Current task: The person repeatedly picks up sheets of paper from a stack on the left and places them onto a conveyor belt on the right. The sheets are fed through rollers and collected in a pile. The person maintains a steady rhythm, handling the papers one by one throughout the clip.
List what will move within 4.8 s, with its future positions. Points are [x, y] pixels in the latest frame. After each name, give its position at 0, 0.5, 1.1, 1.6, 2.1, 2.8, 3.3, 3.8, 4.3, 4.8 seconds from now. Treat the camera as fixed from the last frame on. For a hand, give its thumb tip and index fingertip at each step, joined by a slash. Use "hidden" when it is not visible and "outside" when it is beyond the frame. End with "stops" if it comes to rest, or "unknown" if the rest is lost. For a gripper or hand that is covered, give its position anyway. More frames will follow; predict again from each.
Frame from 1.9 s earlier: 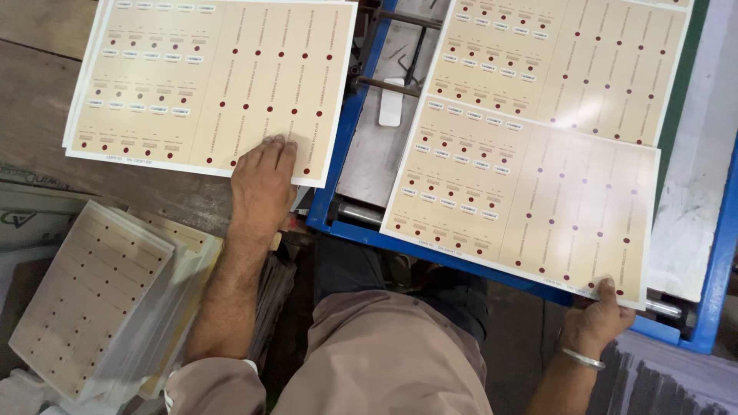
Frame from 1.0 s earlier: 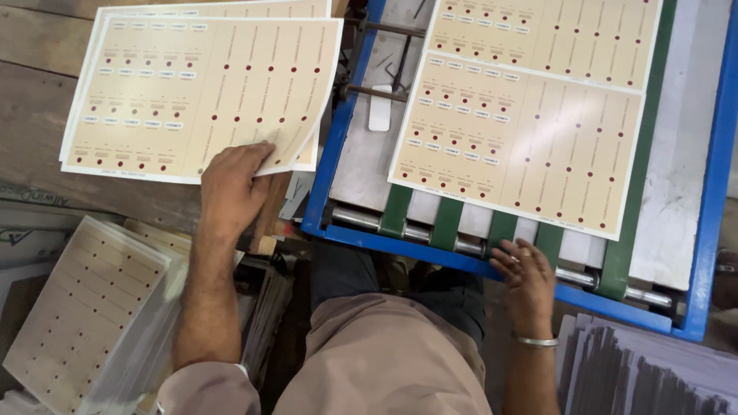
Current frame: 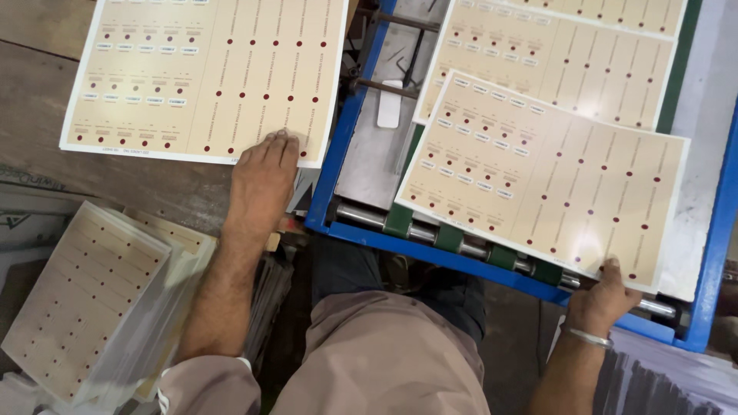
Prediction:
cream printed sheet with red dots: [542, 179] [520, 190] [587, 40] stops
cream printed sheet with red dots: [202, 71] [215, 83] [211, 94] [283, 132] [491, 161] [514, 194] [600, 31] stops
cream printed sheet with red dots: hidden hidden hidden [123, 68] [123, 68] [202, 82] [201, 94] [204, 108] [204, 119] [416, 213]
left hand: [288, 164]/[291, 139] [283, 168]/[297, 148] [283, 176]/[289, 146] [372, 216]/[383, 185] [311, 182]/[299, 146] [287, 171]/[293, 144] [293, 168]/[290, 141] [286, 171]/[281, 145] [283, 183]/[283, 150] [425, 258]/[425, 220]
right hand: [612, 261]/[629, 259] [597, 269]/[612, 261] [576, 250]/[568, 240] [457, 247]/[449, 224] [581, 232]/[596, 220] [596, 264]/[606, 254] [570, 278]/[566, 268] [555, 278]/[555, 268] [548, 278]/[543, 266] [493, 226]/[497, 217]

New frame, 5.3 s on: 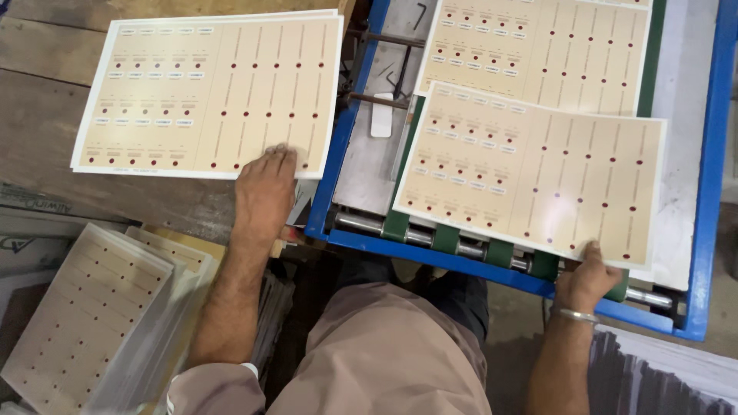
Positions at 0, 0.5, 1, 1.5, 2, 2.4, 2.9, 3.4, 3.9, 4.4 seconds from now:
cream printed sheet with red dots: [530, 173] [518, 154] [486, 63] stops
cream printed sheet with red dots: [210, 95] [221, 105] [200, 101] [447, 159] [518, 191] [513, 177] outside stops
cream printed sheet with red dots: hidden [230, 22] [230, 22] [230, 22] [230, 22] [209, 98] [204, 104] [386, 153] [514, 198] [504, 195]
cream printed sheet with red dots: hidden hidden hidden hidden hidden hidden hidden [203, 83] [203, 83] [216, 92]
left hand: [288, 177]/[292, 150] [285, 181]/[288, 153] [261, 167]/[262, 142] [359, 202]/[347, 167] [288, 166]/[293, 153] [283, 177]/[290, 152] [273, 175]/[277, 147] [385, 216]/[378, 180] [289, 163]/[294, 147] [289, 176]/[288, 142]
right hand: [594, 242]/[602, 236] [586, 222]/[589, 217] [528, 229]/[520, 220] [541, 220]/[558, 203] [589, 267]/[602, 259] [587, 246]/[590, 238] [543, 244]/[537, 235] [496, 224]/[505, 210] [587, 271]/[597, 263] [581, 270]/[590, 261]

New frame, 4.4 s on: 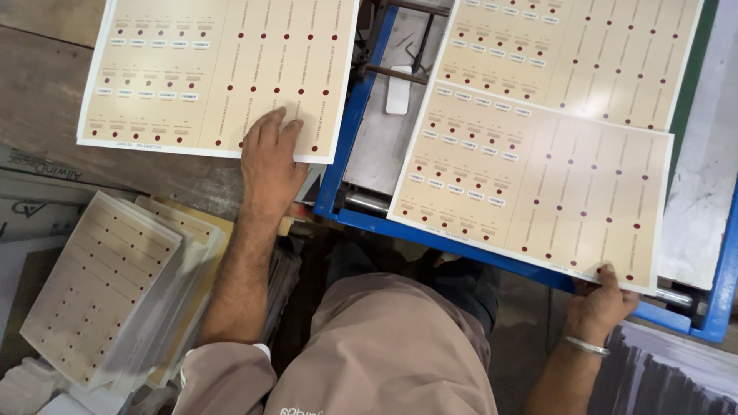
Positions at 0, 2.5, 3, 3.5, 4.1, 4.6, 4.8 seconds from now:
cream printed sheet with red dots: [530, 184] outside stops
cream printed sheet with red dots: [219, 69] [232, 116] [365, 78] [599, 42] [586, 52] [595, 44] [597, 40]
cream printed sheet with red dots: hidden [162, 137] [162, 137] [162, 137] [241, 39] [243, 47] [241, 49]
left hand: [300, 160]/[299, 123] [276, 195]/[268, 163] [391, 183]/[393, 150] [400, 164]/[391, 139] [326, 133]/[327, 120] [330, 145]/[322, 116] [326, 147]/[321, 119]
right hand: [608, 265]/[619, 256] [682, 75]/[679, 77] [446, 188]/[436, 175] [621, 180]/[637, 176] [622, 190]/[638, 183] [626, 187]/[638, 179] [624, 186]/[624, 179]

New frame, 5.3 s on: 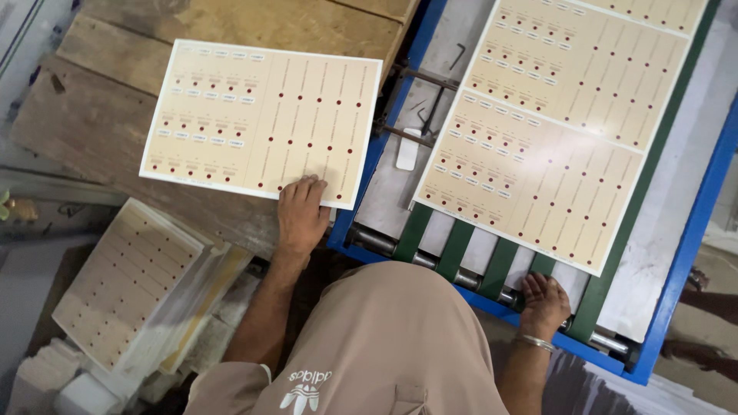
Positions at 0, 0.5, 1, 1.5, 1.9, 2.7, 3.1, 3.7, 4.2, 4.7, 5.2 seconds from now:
cream printed sheet with red dots: [263, 122] [264, 121] [264, 120] [262, 117] [333, 140] [549, 223] [518, 234] [515, 229] [521, 222] [509, 213] [509, 213]
left hand: [325, 204]/[323, 181] [329, 202]/[329, 180] [329, 202]/[328, 179] [328, 201]/[328, 177] [401, 217]/[407, 194] [329, 189]/[322, 177] [332, 189]/[321, 176] [329, 190]/[320, 178] [330, 191]/[321, 179] [337, 196]/[327, 181] [346, 245]/[347, 228]
right hand: [556, 277]/[551, 274] [528, 280]/[525, 276] [520, 267]/[517, 263] [506, 264]/[502, 258] [437, 234]/[433, 212] [589, 302]/[593, 295] [569, 312]/[572, 307] [565, 310]/[568, 303] [574, 301]/[575, 294] [580, 302]/[566, 298] [498, 247]/[492, 247]

